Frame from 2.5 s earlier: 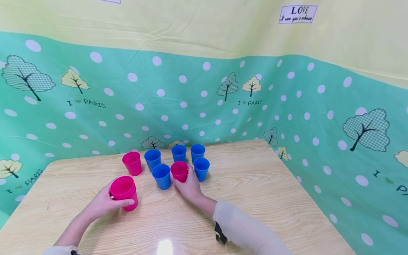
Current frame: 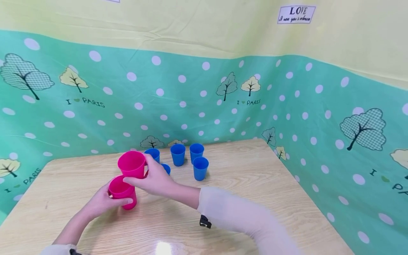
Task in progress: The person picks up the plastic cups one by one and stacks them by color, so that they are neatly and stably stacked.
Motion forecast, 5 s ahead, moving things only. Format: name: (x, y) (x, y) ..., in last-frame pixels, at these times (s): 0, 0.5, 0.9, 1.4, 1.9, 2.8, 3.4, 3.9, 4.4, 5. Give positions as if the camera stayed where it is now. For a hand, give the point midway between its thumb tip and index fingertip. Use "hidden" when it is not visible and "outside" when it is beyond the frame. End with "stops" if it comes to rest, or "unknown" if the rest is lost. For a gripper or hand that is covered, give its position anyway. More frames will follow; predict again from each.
pink plastic cup: (133, 166) (124, 167) (119, 172) (119, 177) (121, 186) stops
left hand: (125, 190) (125, 191) (124, 191) (125, 191) (123, 192) (119, 193) (91, 177) (112, 160) (122, 160) (124, 158)
right hand: (126, 168) (116, 169) (113, 172) (114, 178) (117, 183) (121, 189) (120, 190) stops

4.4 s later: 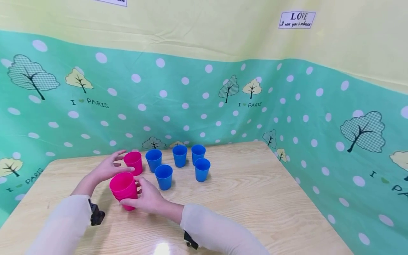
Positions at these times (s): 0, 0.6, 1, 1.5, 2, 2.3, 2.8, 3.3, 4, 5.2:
pink plastic cup: (134, 163) (134, 163) (134, 162) (126, 157) (112, 156) (110, 155) (115, 160) (116, 165) (122, 180) (123, 182)
left hand: (125, 160) (127, 159) (127, 159) (116, 154) (100, 152) (98, 151) (105, 156) (107, 161) (114, 178) (117, 189)

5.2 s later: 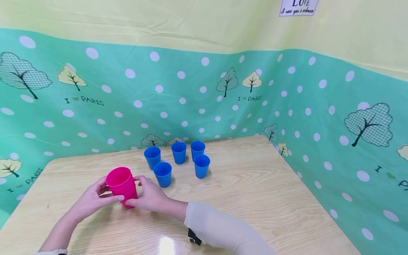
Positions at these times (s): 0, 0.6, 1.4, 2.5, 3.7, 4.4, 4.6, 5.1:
blue plastic cup: (201, 166) (201, 166) (201, 166) (201, 166) (201, 166) (202, 167) (205, 164) (218, 161)
right hand: (124, 192) (127, 190) (143, 178) (194, 150) (202, 163) (198, 164) (202, 161) (216, 158)

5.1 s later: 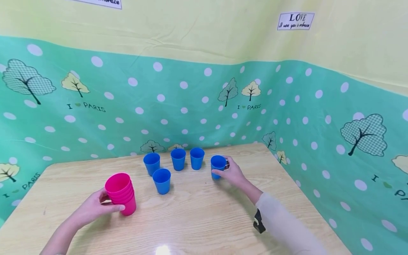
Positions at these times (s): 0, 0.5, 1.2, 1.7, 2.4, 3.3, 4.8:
blue plastic cup: (218, 167) (227, 167) (231, 168) stops
left hand: (117, 199) (117, 199) (117, 199) (115, 197) (104, 186) (131, 164) (162, 173)
right hand: (215, 164) (225, 164) (229, 166) stops

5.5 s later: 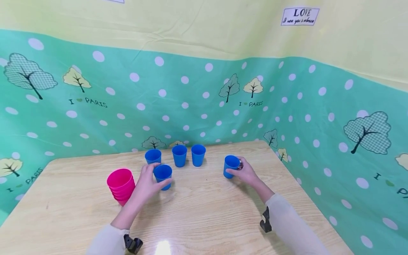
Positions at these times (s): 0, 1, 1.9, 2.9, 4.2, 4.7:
blue plastic cup: (163, 177) (163, 177) (181, 169) (210, 159) (235, 157) (232, 159)
left hand: (161, 171) (160, 175) (178, 167) (209, 156) (234, 153) (230, 155)

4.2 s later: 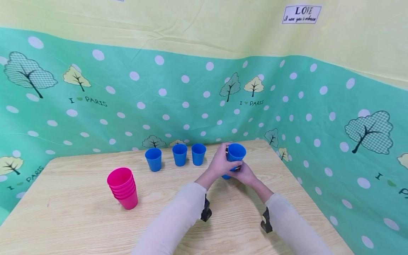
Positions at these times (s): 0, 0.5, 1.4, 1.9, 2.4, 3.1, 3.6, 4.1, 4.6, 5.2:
blue plastic cup: (235, 156) (233, 158) (230, 164) stops
left hand: (234, 153) (231, 155) (225, 162) (216, 161) (201, 159) (175, 158) (159, 160) (152, 162) (150, 161) (149, 156)

